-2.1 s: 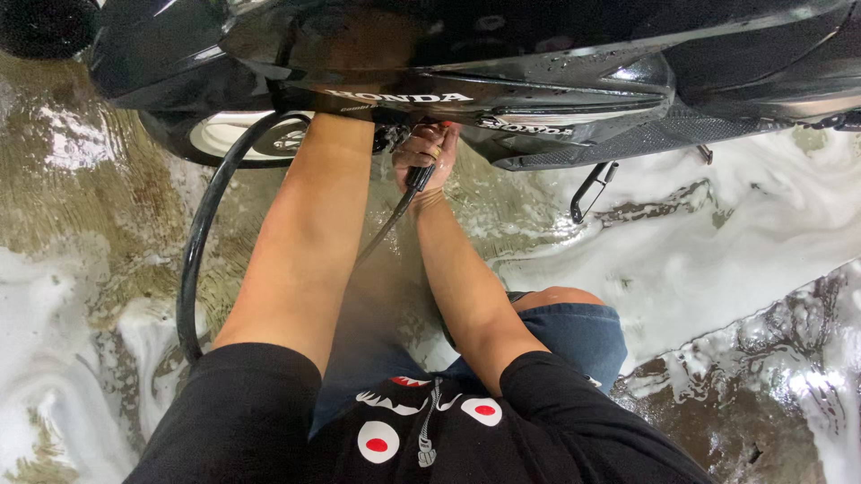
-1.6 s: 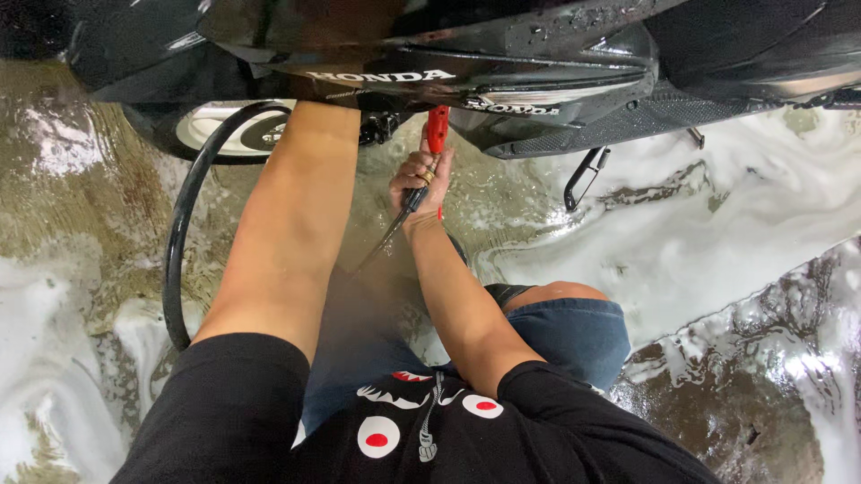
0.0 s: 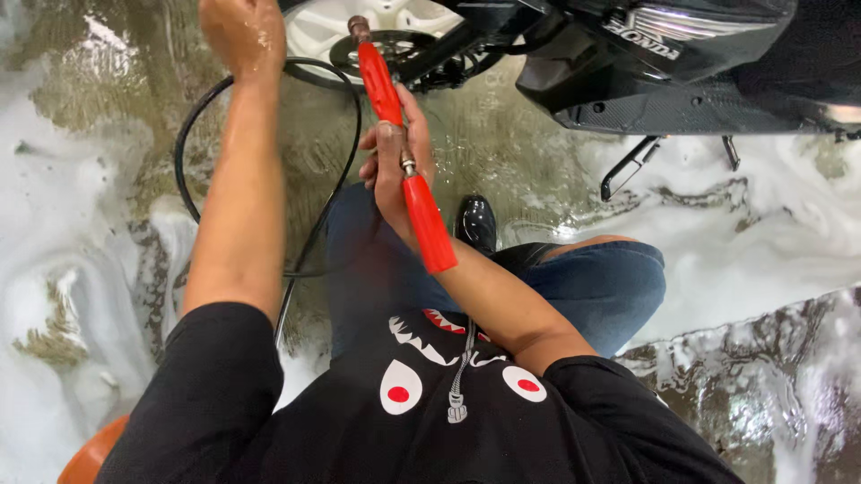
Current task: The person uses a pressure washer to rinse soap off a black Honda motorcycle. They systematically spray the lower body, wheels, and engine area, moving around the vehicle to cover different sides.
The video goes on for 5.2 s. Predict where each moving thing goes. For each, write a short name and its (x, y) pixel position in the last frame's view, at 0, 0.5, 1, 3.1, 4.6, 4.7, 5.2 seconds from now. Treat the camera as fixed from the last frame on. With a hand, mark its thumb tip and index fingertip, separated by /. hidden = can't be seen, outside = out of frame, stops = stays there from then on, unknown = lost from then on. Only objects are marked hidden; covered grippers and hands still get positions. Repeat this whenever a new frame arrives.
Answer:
red pressure washer spray gun with black hose: (406, 161) (399, 193) (353, 168) outside hidden hidden outside
right hand: (387, 128)/(403, 90) (374, 146)/(413, 89) (322, 130)/(346, 72) outside outside outside outside

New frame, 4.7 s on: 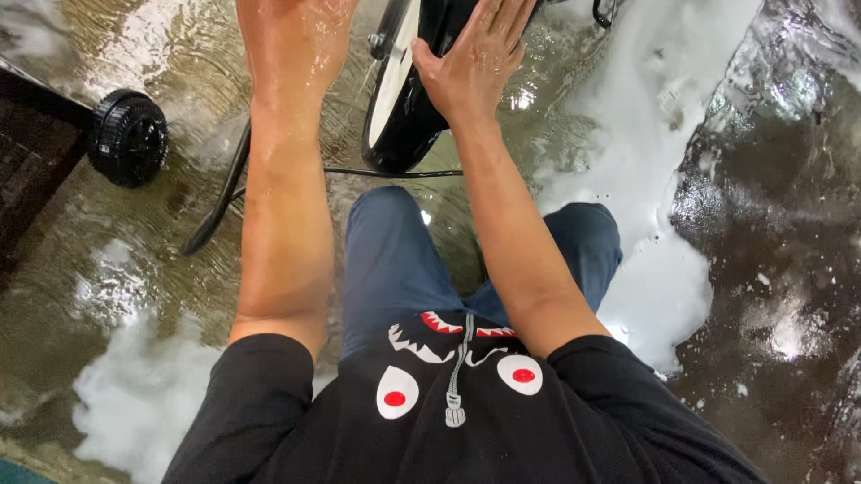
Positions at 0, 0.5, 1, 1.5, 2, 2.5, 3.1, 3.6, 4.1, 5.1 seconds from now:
red pressure washer spray gun with black hose: hidden outside (300, 24) outside (317, 35) (352, 41) (368, 14) (368, 8) (350, 45) (316, 115)
right hand: (419, 43)/outside (405, 33)/outside (414, 35)/outside (412, 26)/outside (349, 2)/(364, 0) outside outside outside outside/(367, 3) (362, 65)/(344, 77)

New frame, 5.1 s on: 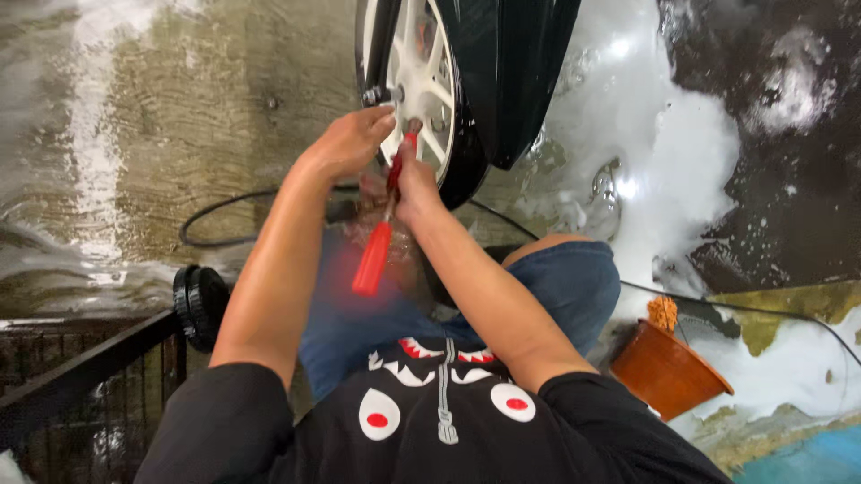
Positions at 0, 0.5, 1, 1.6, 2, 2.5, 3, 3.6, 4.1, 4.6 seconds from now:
red pressure washer spray gun with black hose: (390, 204) (329, 173) (350, 163) (353, 138) (372, 149) (361, 157) (503, 225) (450, 176) (383, 65) outside
left hand: (385, 126)/(384, 111) (345, 185)/(322, 134) (373, 162)/(337, 170) (368, 143)/(339, 141) (377, 142)/(346, 159) (399, 140)/(364, 151) (491, 215)/(481, 202) (449, 150)/(449, 124) (391, 42)/outside outside
right hand: (407, 138)/(392, 156) (372, 103)/(357, 116) (431, 164)/(488, 155) (478, 151)/(534, 125) (459, 147)/(526, 133) (498, 146)/(537, 127) (526, 173)/(565, 132) (457, 100)/(491, 55) outside outside

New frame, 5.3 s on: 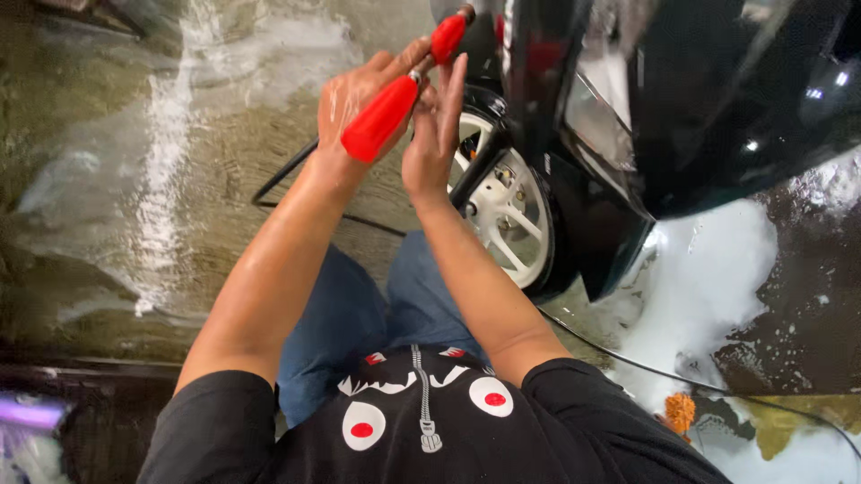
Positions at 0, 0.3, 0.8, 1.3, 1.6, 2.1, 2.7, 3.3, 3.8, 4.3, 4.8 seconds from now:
red pressure washer spray gun with black hose: (414, 78) (347, 50) outside outside outside outside outside outside outside outside outside
left hand: (409, 87)/(422, 34) (343, 55)/(355, 0) outside outside outside outside outside outside outside outside outside
right hand: (423, 103)/(458, 60) (387, 42)/(406, 19) outside outside outside outside outside outside outside outside outside

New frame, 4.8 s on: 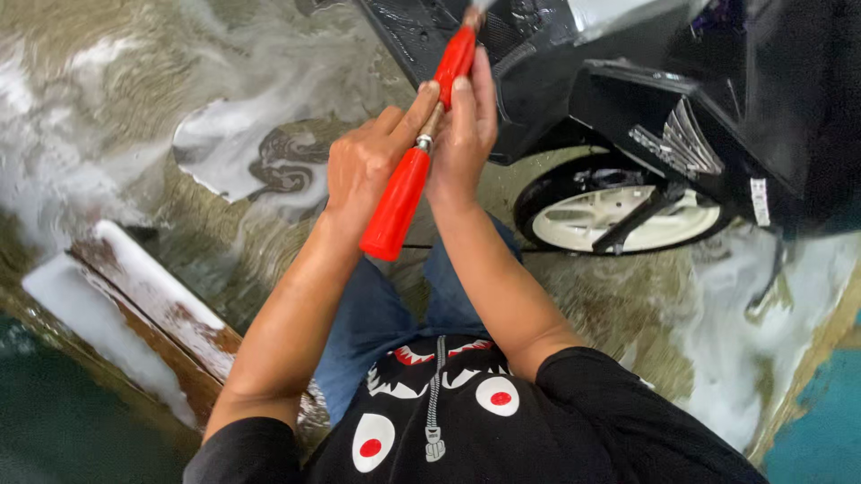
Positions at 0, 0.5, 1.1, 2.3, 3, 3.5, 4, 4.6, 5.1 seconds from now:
red pressure washer spray gun with black hose: (424, 141) (379, 125) (364, 172) (361, 122) (365, 144) (378, 145) (391, 146) stops
left hand: (415, 137)/(432, 86) (380, 129)/(388, 89) (379, 174)/(381, 152) (375, 86)/(377, 86) (377, 42)/(411, 46) (388, 35)/(416, 32) (384, 42)/(402, 40) (379, 31)/(400, 27) (365, 21)/(387, 23)
right hand: (464, 87)/(473, 51) (414, 83)/(379, 88) (398, 150)/(397, 151) (379, 108)/(400, 97) (412, 100)/(420, 93) (407, 99)/(413, 101) (406, 98)/(412, 101) (415, 106)/(420, 109) (397, 107)/(408, 103)

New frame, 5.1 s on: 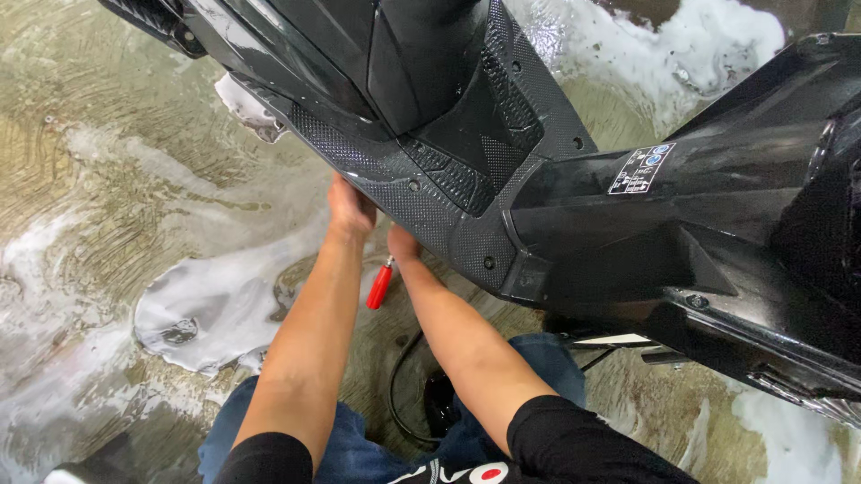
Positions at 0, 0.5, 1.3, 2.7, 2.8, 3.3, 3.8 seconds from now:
red pressure washer spray gun with black hose: (386, 272) (370, 272) (335, 294) (83, 203) (74, 203) outside outside
left hand: (340, 162)/(365, 157) (331, 165)/(345, 156) (287, 174)/(303, 174) (37, 253)/outside (30, 228)/outside outside outside
right hand: (388, 226)/(400, 217) (361, 246)/(382, 210) (316, 232)/(318, 214) (136, 90)/(133, 112) (101, 81)/(103, 107) (264, 110)/(269, 118) (117, 18)/(116, 25)

